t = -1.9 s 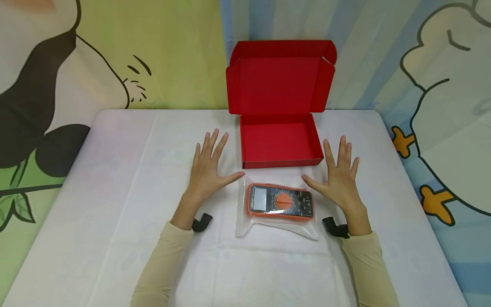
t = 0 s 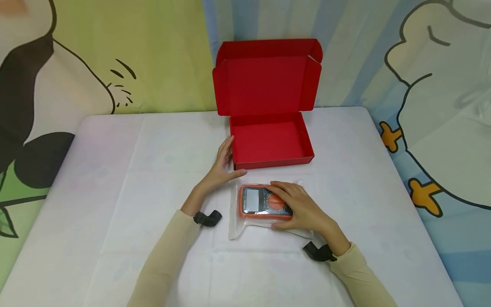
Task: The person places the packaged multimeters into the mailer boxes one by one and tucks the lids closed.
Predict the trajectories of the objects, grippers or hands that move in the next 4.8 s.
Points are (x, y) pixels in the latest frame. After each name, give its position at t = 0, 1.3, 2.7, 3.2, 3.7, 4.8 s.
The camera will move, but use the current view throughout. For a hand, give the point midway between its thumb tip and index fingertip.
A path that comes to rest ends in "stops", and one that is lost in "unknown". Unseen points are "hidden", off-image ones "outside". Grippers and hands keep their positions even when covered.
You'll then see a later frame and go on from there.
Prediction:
orange multimeter in clear bag: (272, 203) (271, 201) (274, 186) (275, 180) (274, 172) (274, 159)
right hand: (267, 207) (266, 203) (271, 190) (271, 183) (271, 174) (273, 162)

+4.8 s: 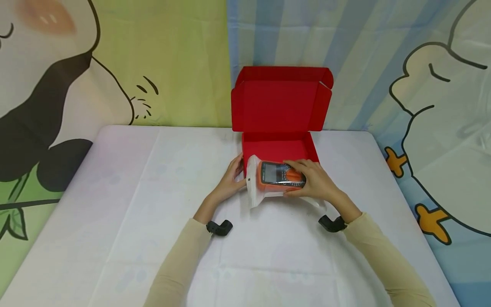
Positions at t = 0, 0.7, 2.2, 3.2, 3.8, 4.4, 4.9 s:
orange multimeter in clear bag: (285, 177) (283, 170) (277, 155) stops
left hand: (244, 166) (245, 166) (246, 166) (246, 165) (246, 165) (237, 151) (230, 104)
right hand: (284, 179) (282, 171) (274, 157) (274, 154) (275, 154) (291, 138) (330, 102)

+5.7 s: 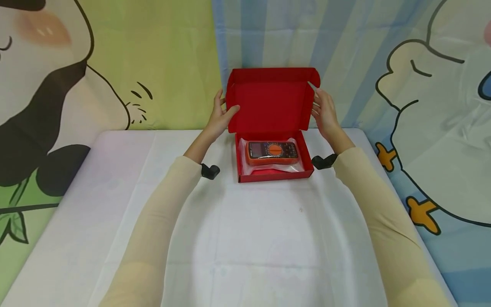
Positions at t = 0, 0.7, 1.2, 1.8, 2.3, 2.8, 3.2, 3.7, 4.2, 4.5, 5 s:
red cardboard mailer box: (272, 132) (274, 134) (274, 136) (275, 137) (274, 142) (275, 139) (275, 144) (275, 150) (276, 153) stops
left hand: (227, 96) (233, 88) (233, 93) (233, 98) (234, 108) (233, 105) (235, 114) (237, 131) (237, 146) (238, 156) (238, 167)
right hand: (317, 88) (320, 85) (316, 89) (317, 92) (318, 107) (317, 100) (318, 111) (319, 125) (317, 141) (316, 150) (316, 156)

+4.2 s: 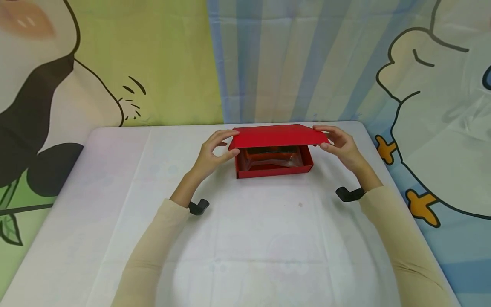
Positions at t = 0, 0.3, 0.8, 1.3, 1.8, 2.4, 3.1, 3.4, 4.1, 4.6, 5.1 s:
left hand: (235, 142) (236, 152) (237, 164) (238, 174) (238, 176) (236, 175) (234, 173) (236, 173) (238, 169) stops
right hand: (317, 136) (316, 144) (316, 151) (314, 161) (313, 170) (312, 174) (311, 176) (313, 174) (309, 168) (305, 171) (303, 169)

